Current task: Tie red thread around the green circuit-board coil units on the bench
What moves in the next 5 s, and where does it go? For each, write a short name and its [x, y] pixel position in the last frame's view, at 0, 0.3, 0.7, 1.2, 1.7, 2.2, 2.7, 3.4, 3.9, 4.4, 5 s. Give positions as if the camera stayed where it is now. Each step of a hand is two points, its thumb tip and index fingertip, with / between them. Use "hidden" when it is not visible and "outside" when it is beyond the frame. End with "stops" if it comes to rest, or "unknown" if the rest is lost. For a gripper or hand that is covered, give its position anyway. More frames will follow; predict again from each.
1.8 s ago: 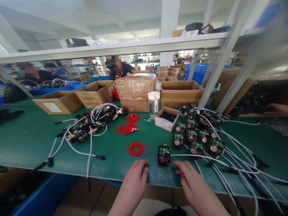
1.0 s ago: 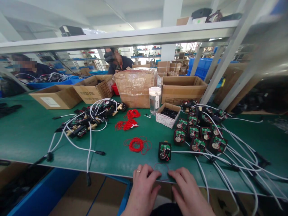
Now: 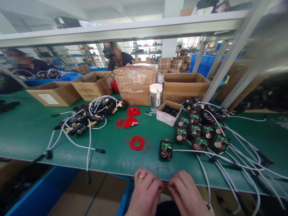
thin red thread loop: [164, 173] [165, 173] [165, 177] [168, 188] [166, 185] [167, 189] [168, 189] [168, 189] [167, 185] [166, 182] [169, 191]
left hand: [158, 186]/[161, 189] [157, 186]/[162, 190] [160, 187]/[162, 188] [157, 162]/[180, 163] [151, 162]/[171, 158] [155, 163]/[176, 165] [159, 160]/[182, 170] [159, 161]/[179, 164] [157, 160]/[176, 161] [153, 159]/[172, 157] [161, 160]/[181, 169]
right hand: [173, 186]/[170, 189] [176, 187]/[170, 183] [175, 187]/[173, 192] [171, 192]/[171, 195] [187, 170]/[183, 167] [181, 178]/[176, 178] [178, 164]/[175, 170] [181, 166]/[176, 169] [178, 162]/[174, 165] [183, 173]/[178, 176] [171, 174]/[170, 179]

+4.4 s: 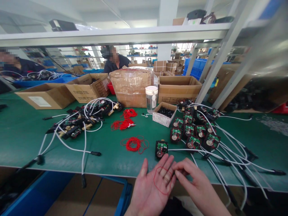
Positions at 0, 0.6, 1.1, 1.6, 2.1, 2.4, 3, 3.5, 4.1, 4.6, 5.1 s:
thin red thread loop: [161, 180] [164, 188] [165, 178] [165, 165] [161, 152] [160, 149] [160, 145] [160, 144] stops
left hand: [149, 159]/[167, 156] [156, 160]/[175, 167] [155, 163]/[169, 166] [161, 168]/[163, 169] [157, 151]/[159, 152] [155, 146]/[157, 148] [155, 144]/[157, 145] [156, 144]/[157, 141] stops
right hand: [177, 171]/[173, 174] [166, 173]/[165, 177] [169, 172]/[170, 178] [170, 164]/[170, 168] [166, 149]/[166, 153] [166, 145]/[164, 150] [166, 143]/[165, 147] [166, 144]/[164, 147] [171, 142]/[169, 142] [166, 140]/[164, 143] [167, 142]/[164, 142]

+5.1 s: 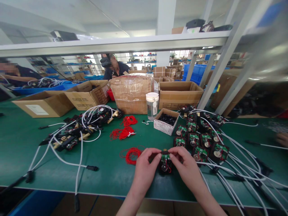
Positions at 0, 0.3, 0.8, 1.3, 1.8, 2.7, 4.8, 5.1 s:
black circuit-board coil unit with white cable: [165, 163] [165, 163] [165, 162] [166, 162] [165, 162] [165, 161] [191, 173] [202, 175]
left hand: [159, 154]/[161, 153] [158, 159]/[161, 152] [158, 164]/[160, 152] [158, 165]/[160, 152] [158, 168]/[160, 152] [158, 172]/[160, 153] [186, 186]/[188, 161] [198, 186]/[200, 163]
right hand: [171, 154]/[168, 153] [172, 156]/[168, 153] [173, 156]/[168, 153] [175, 164]/[167, 153] [174, 170]/[168, 152] [174, 171]/[168, 152] unknown

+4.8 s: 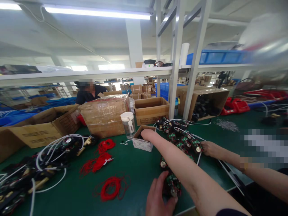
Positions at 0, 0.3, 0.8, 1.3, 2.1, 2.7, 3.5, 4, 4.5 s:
black circuit-board coil unit with white cable: [171, 185] [182, 183] [186, 176] [188, 175] [187, 172] [185, 170] [184, 165] [183, 163] [181, 161]
small black plastic part: hidden hidden [171, 125] [195, 174] [192, 173] [190, 170] hidden hidden hidden
left hand: [168, 202]/[166, 174] [178, 197]/[176, 172] [186, 187]/[182, 166] [186, 186]/[183, 165] [185, 184]/[184, 162] [184, 180]/[183, 160] [183, 176]/[182, 157] [183, 174]/[181, 156] [182, 171]/[179, 154]

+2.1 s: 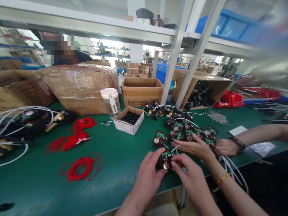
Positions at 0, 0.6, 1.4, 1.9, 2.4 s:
black circuit-board coil unit with white cable: [166, 160] [165, 158] [164, 153] [163, 151] [162, 148]
left hand: [161, 170]/[165, 150] [161, 167]/[164, 148] [161, 163]/[164, 145] [161, 160]/[163, 143] [161, 158]/[162, 141]
right hand: [172, 162]/[170, 163] [170, 159]/[169, 163] [169, 155]/[168, 153] [169, 151]/[169, 152] [167, 148]/[168, 147]

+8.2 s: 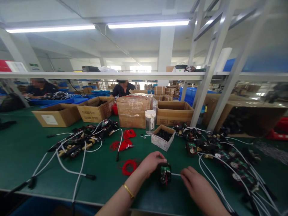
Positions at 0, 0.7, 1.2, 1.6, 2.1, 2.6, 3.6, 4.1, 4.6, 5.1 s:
thin red thread loop: hidden hidden hidden hidden hidden hidden [141, 151] [155, 151] [141, 154] [148, 145]
left hand: [167, 162]/[164, 160] [165, 188]/[165, 164] [168, 185]/[166, 163] [158, 173]/[156, 159] [139, 160]/[140, 163] [138, 152]/[139, 154] [142, 165]/[144, 161] [132, 161]/[134, 159] [145, 165]/[140, 156] [132, 164]/[134, 168]
right hand: [184, 174]/[182, 180] [182, 173]/[181, 179] [180, 175]/[180, 179] [179, 178]/[180, 175] [182, 177]/[181, 171] [178, 173]/[175, 168] [141, 144]/[142, 146] [149, 140]/[152, 143] [139, 143]/[141, 145] [147, 137]/[149, 141]

